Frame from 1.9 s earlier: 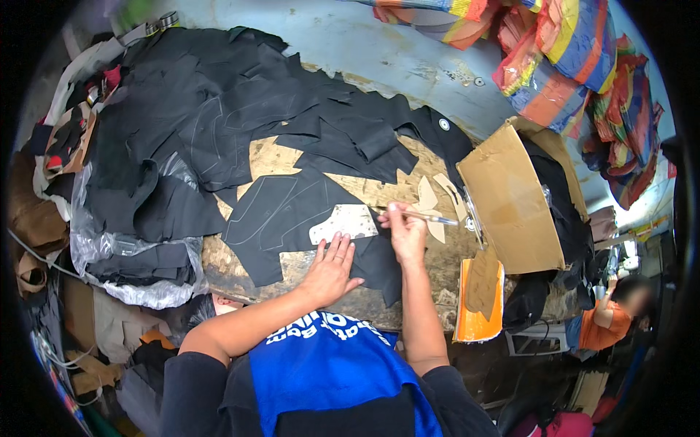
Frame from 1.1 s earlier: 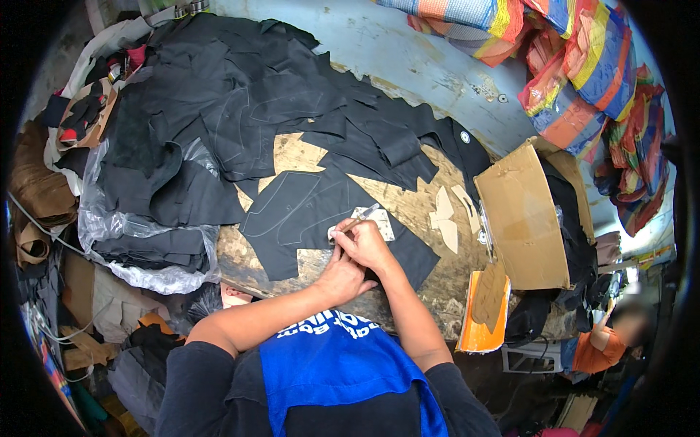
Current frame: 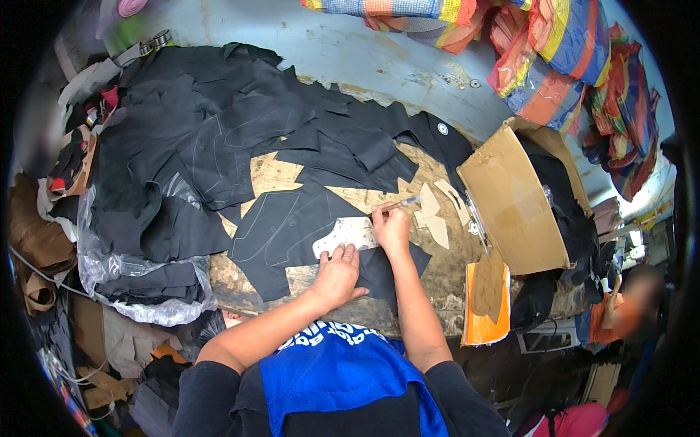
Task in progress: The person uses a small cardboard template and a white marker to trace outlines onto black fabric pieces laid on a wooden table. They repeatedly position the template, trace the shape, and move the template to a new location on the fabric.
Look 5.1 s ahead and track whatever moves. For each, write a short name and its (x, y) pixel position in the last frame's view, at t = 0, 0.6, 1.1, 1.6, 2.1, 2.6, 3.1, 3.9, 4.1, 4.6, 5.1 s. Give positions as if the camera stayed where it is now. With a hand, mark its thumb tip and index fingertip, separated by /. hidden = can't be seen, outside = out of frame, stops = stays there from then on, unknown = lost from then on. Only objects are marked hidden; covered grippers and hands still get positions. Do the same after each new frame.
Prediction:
small cardboard template: (349, 235) (349, 235) (349, 235) (357, 235) (349, 270) (347, 271) (347, 271) (347, 271) (347, 271) (329, 286) (431, 253)
white marker pen: (396, 205) (409, 247) (348, 252) (422, 239) (383, 229) (388, 227) (390, 233) (393, 230) (393, 228) (368, 303) (471, 278)
black fabric piece with traced outlines: (312, 224) (312, 224) (312, 224) (312, 224) (312, 224) (312, 224) (312, 224) (312, 224) (312, 224) (326, 230) (309, 216)
left hand: (364, 291)/(353, 251) (359, 241)/(352, 221) (352, 216)/(350, 236) (360, 251)/(355, 227) (337, 300)/(343, 284) (339, 300)/(342, 285) (340, 300)/(344, 284) (341, 300)/(345, 284) (340, 300)/(346, 283) (269, 222)/(243, 201) (246, 184)/(238, 166)
right hand: (373, 207)/(376, 211) (388, 241)/(390, 244) (323, 255)/(326, 254) (399, 229)/(401, 231) (360, 222)/(361, 223) (363, 220)/(364, 223) (364, 221)/(364, 220) (365, 222)/(365, 223) (367, 222)/(367, 224) (345, 296)/(346, 276) (446, 254)/(450, 244)

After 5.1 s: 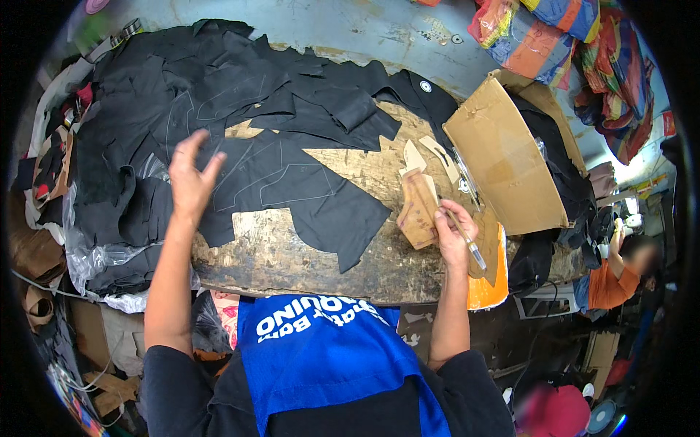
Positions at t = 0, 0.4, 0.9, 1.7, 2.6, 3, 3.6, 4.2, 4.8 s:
small cardboard template: (418, 210) (341, 223) (333, 215) (315, 216) (315, 216) (315, 216) (315, 216) (333, 230) (300, 260)
white marker pen: (464, 237) (401, 212) (374, 207) (341, 195) (383, 228) (358, 224) (376, 240) (396, 243) (399, 248)
left hand: (218, 154)/(209, 136) (360, 284)/(361, 251) (357, 278)/(350, 235) (358, 280)/(351, 236) (361, 196)/(357, 211) (359, 191)/(350, 217) (359, 188)/(349, 214) (335, 273)/(339, 244) (308, 271)/(305, 250)
right hand: (435, 211)/(438, 201) (371, 195)/(367, 180) (343, 212)/(343, 210) (320, 203)/(325, 203) (353, 233)/(354, 233) (332, 226)/(334, 223) (349, 240)/(352, 239) (368, 232)/(368, 230) (372, 234)/(372, 234)

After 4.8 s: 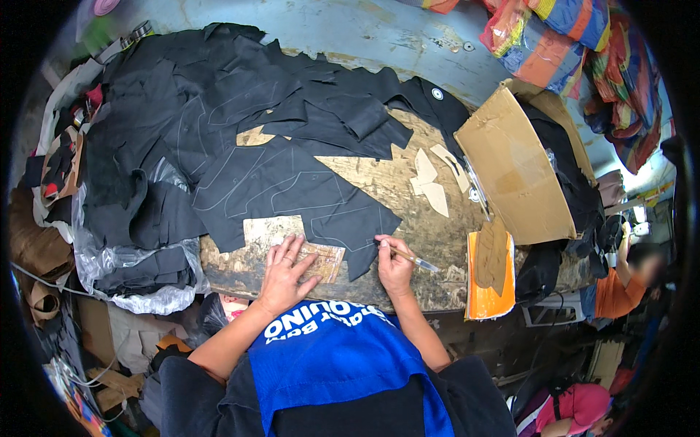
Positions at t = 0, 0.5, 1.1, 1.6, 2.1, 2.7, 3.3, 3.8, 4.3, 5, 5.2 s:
white marker pen: (408, 257) (412, 257) (411, 247) (393, 245) (390, 241) (389, 240) (387, 238) (384, 239) (382, 237) (385, 242) (386, 242)
left hand: (318, 278)/(315, 257) (321, 279)/(313, 252) (272, 239)/(257, 221) (226, 208)/(203, 188) (244, 311)/(237, 314) (259, 316)/(251, 324) (278, 253)/(279, 254) (238, 272)/(233, 262) (238, 290)/(230, 282) (242, 237)/(233, 228) (251, 236)/(243, 228)
right hand: (382, 242)/(382, 242) (386, 241)/(385, 243) (406, 227)/(414, 219) (383, 227)/(393, 217) (381, 225)/(390, 216) stops

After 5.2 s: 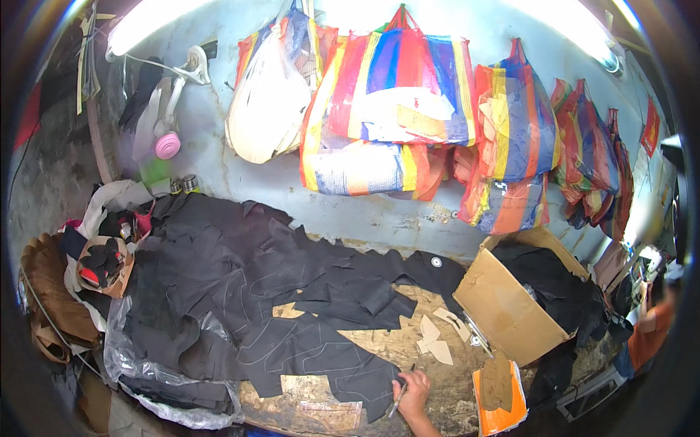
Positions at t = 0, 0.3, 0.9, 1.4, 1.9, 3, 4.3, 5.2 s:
small cardboard template: (334, 415) (334, 415) (334, 415) (334, 415) (334, 415) (334, 415) (460, 357) (452, 362)
white marker pen: (400, 393) (400, 394) (402, 395) (403, 396) (406, 394) (418, 379) (497, 380) (427, 385)
left hand: (279, 389)/(271, 381) (284, 388)/(277, 381) (294, 388)/(287, 382) (301, 389)/(293, 384) (305, 396)/(297, 393) (272, 436)/(268, 436) (265, 354)/(259, 346) (237, 351)/(232, 345)
right hand: (394, 384)/(400, 376) (394, 384)/(400, 377) (395, 384)/(401, 378) (396, 386)/(401, 378) (400, 391)/(401, 380) (409, 372)/(411, 359) (473, 372)/(486, 365) (407, 379)/(413, 372)

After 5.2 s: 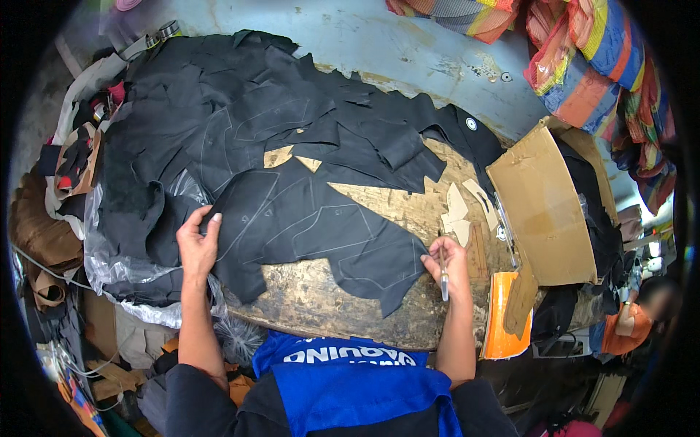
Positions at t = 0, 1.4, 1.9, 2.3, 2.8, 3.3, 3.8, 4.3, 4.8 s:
small cardboard template: (474, 251) (474, 251) (474, 251) (473, 252) (473, 252) (472, 253) (376, 263) (326, 266) (300, 261)
white marker pen: (443, 273) (479, 187) (458, 273) (539, 259) (567, 261) (475, 274) (425, 316) (389, 287) (372, 247)
black fabric piece with traced outlines: (315, 222) (267, 220) stops
long black fabric strip: (387, 145) (381, 193) (344, 173) (373, 184) (402, 205) (361, 263) (340, 267) stops
left hand: (217, 216)/(211, 208) (367, 168)/(389, 159) (284, 140)/(311, 129) (232, 150)/(205, 111) (240, 182)/(228, 165) (283, 266)/(278, 253) (347, 298)/(342, 272) (346, 304)/(344, 278) (347, 314)/(332, 275)
right hand: (422, 259)/(430, 253) (419, 136)/(428, 121) (425, 261)/(409, 205) (483, 221)/(493, 199) (517, 236)/(533, 216) (462, 271)/(482, 262) (387, 282)/(406, 278) (363, 260)/(378, 255) (327, 252)/(325, 250)

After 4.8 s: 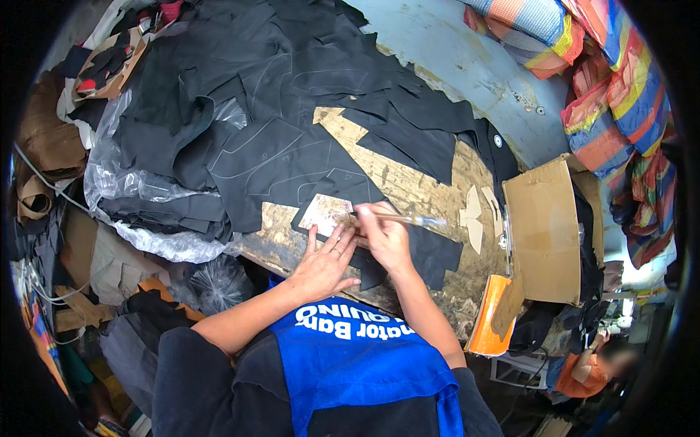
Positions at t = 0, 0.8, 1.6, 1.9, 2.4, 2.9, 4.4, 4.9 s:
small cardboard template: (329, 216) (331, 219) (331, 219) (331, 219) (331, 219) (340, 223) (332, 260) (332, 260)
white marker pen: (402, 219) (343, 181) (393, 227) (376, 261) (331, 228) (412, 236) (376, 216) (376, 222)
left hand: (358, 280)/(353, 238) (355, 280)/(352, 238) (347, 280)/(348, 238) (343, 268)/(348, 240) (332, 188)/(332, 183) (333, 237)/(343, 202) (330, 283)/(328, 259) (330, 284)/(330, 262)
right hand: (360, 213)/(355, 211) (321, 186)/(324, 187) (371, 225)/(373, 227) (367, 246)/(371, 245) (306, 228)/(308, 224) (381, 233)/(381, 234) (348, 204)/(349, 201) (343, 212)/(346, 207)

